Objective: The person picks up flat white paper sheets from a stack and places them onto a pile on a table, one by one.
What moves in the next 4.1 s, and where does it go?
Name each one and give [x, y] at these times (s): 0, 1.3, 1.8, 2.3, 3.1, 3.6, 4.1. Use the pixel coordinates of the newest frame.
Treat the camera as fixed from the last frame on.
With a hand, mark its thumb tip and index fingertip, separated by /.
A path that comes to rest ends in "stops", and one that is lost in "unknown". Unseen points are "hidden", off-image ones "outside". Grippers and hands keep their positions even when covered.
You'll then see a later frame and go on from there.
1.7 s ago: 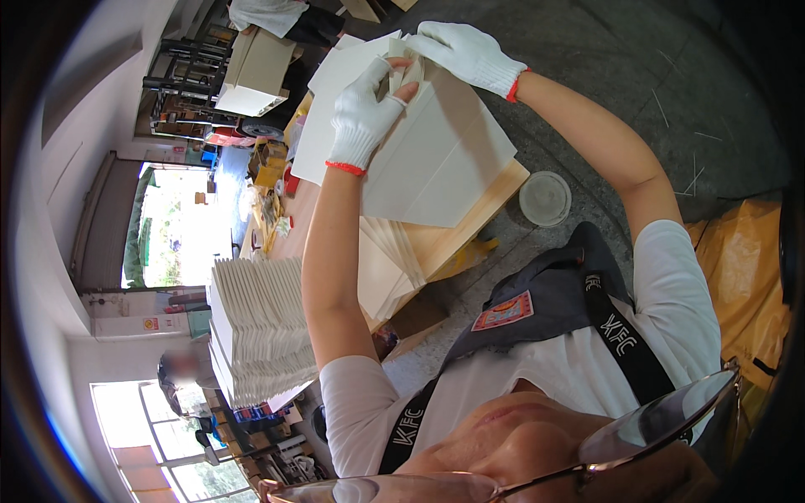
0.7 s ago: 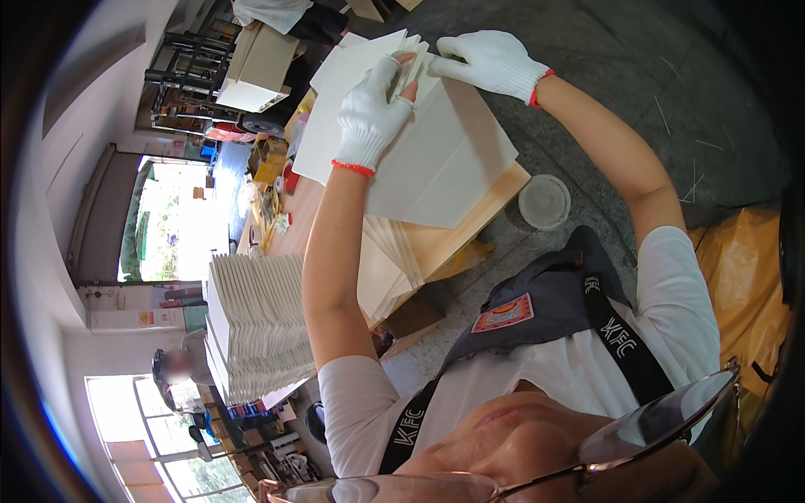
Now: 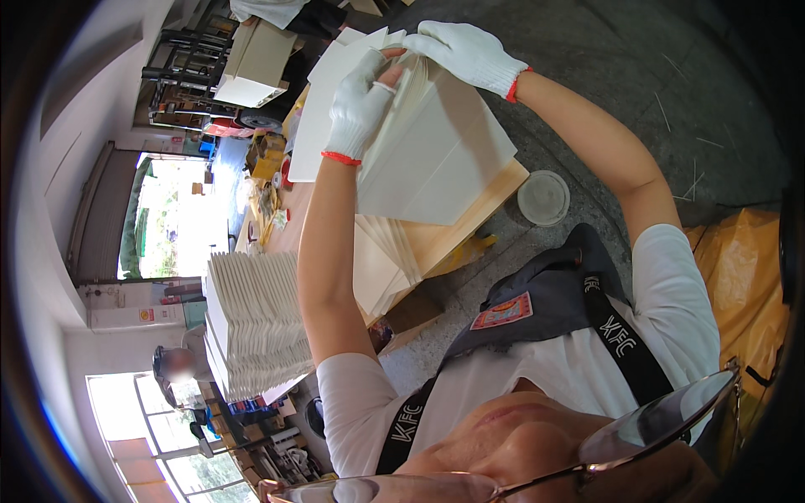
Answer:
bunch of white paper sheets: [340, 91] [343, 87] [343, 87] [342, 91] [356, 126] [299, 240] [366, 259]
left hand: [408, 77]/[400, 54] [404, 70]/[408, 59] [420, 85]/[405, 67] [418, 80]/[400, 37] [318, 165]/[330, 153] [306, 278]/[307, 264] [387, 276]/[382, 276]
right hand: [411, 42]/[427, 49] [423, 50]/[434, 43] [420, 39]/[432, 44] [412, 38]/[412, 64] [417, 73]/[416, 77] [314, 221]/[308, 202] [382, 264]/[395, 256]

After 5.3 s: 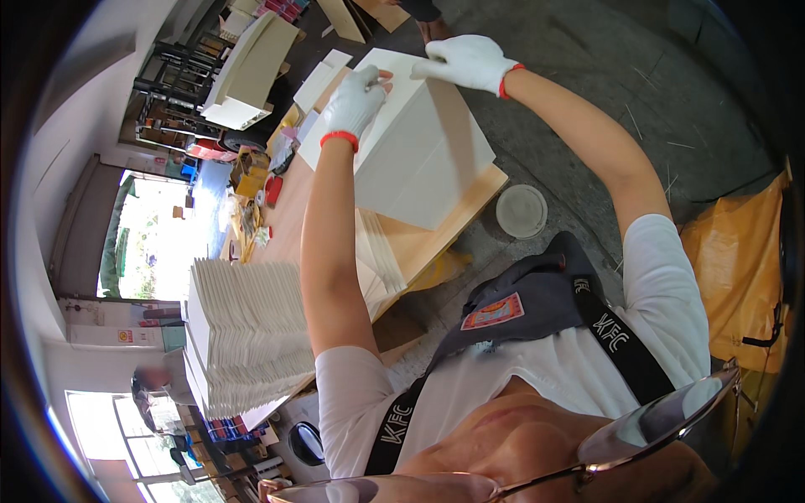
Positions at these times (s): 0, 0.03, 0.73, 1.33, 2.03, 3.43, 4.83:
left hand: [389, 84]/[392, 76] [388, 87]/[390, 79] [416, 90]/[402, 67] [413, 90]/[407, 68] [401, 76]/[410, 66] [415, 86]/[411, 63] [402, 75]/[409, 65]
right hand: [425, 69]/[450, 61] [421, 73]/[448, 66] [413, 44]/[418, 43] [414, 44]/[424, 50] [414, 56]/[427, 50] [430, 57]/[417, 45] [419, 62]/[432, 52]

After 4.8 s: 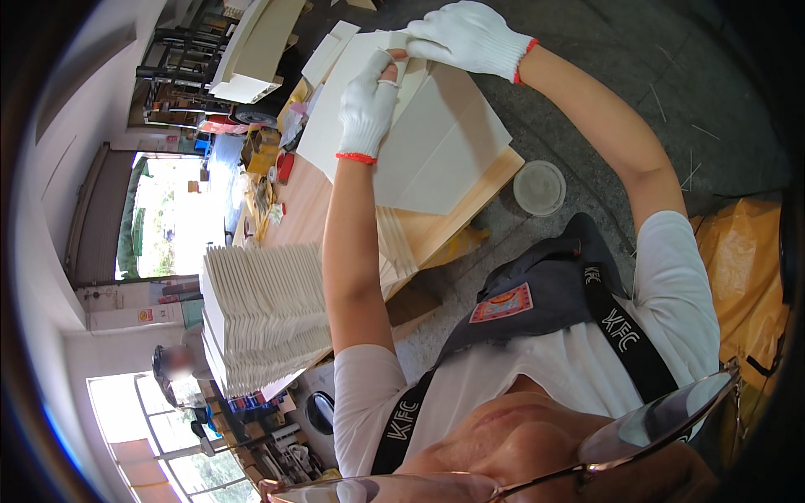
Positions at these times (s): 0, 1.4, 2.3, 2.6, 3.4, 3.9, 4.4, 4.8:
left hand: [394, 66]/[401, 53] [394, 66]/[401, 48] [400, 65]/[409, 52] [410, 73]/[405, 59] [406, 67]/[397, 37] [426, 80]/[406, 56] [393, 68]/[392, 49] [404, 67]/[404, 55]
right hand: [412, 49]/[426, 37] [415, 35]/[420, 38] [417, 47]/[426, 38] [416, 37]/[420, 37] [418, 45]/[430, 44] [420, 39]/[434, 46] [426, 48]/[448, 43] [414, 39]/[414, 38]

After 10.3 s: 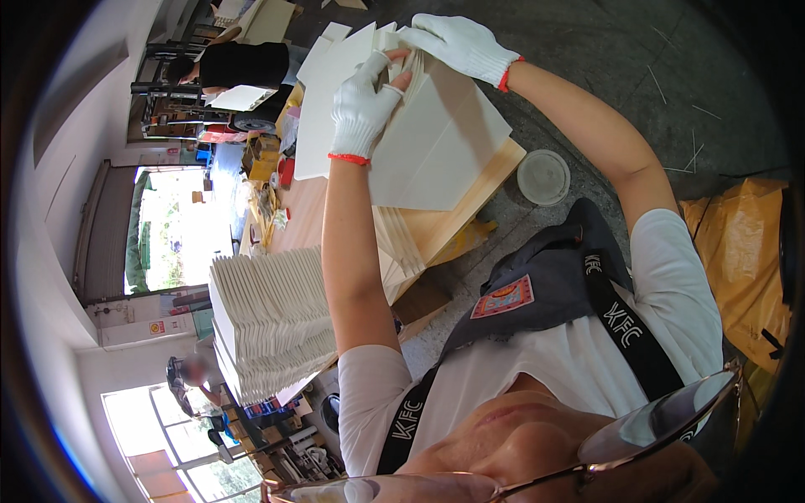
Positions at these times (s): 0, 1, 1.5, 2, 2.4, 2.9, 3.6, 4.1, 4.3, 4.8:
bunch of white paper sheets: [340, 93] [329, 102] [358, 114] [312, 233] [359, 251] [357, 252] [369, 248] stops
bunch of white paper sheets: hidden hidden hidden hidden [395, 99] [395, 99] [395, 99] [358, 97] stops
left hand: [407, 76]/[400, 57] [400, 79]/[377, 41] [327, 158]/[332, 147] [318, 275]/[318, 258] [381, 274]/[380, 266] [371, 272]/[374, 265] [369, 87]/[371, 71] [396, 80]/[396, 64] [396, 78]/[396, 57] [400, 76]/[387, 53]
right hand: [408, 36]/[419, 39] [388, 48]/[391, 65] [412, 68]/[411, 68] [326, 222]/[319, 194] [380, 253]/[391, 239] [374, 242]/[387, 240] [443, 34]/[468, 25] [391, 53]/[411, 37] [395, 36]/[413, 41] [409, 40]/[402, 37]

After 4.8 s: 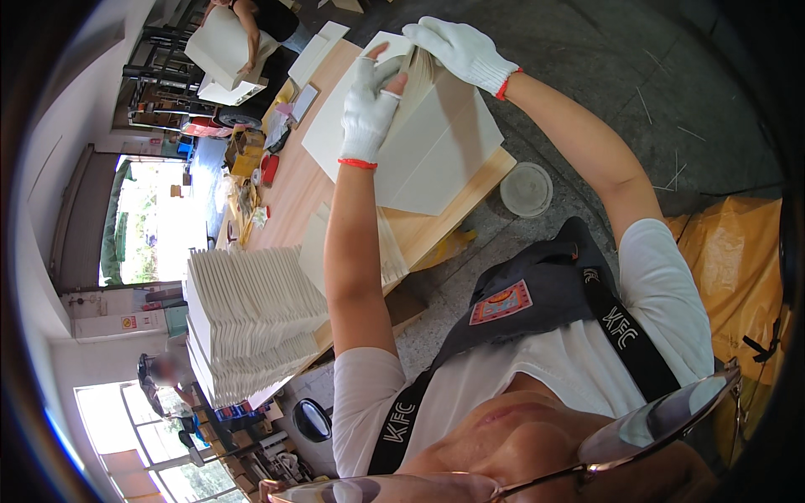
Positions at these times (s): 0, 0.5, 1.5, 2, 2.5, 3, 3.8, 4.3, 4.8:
left hand: [405, 75]/[394, 51] [413, 81]/[405, 59] [416, 84]/[413, 54] [416, 83]/[414, 63] [419, 85]/[422, 60] [417, 76]/[413, 51] [418, 76]/[409, 54] [423, 80]/[415, 62] [416, 78]/[414, 57]
right hand: [418, 41]/[409, 38] [419, 43]/[410, 37] [426, 41]/[413, 31] [424, 44]/[430, 40] [451, 41]/[452, 38] [439, 57]/[455, 54] [424, 41]/[427, 48] [425, 46]/[424, 47] [427, 47]/[426, 46]

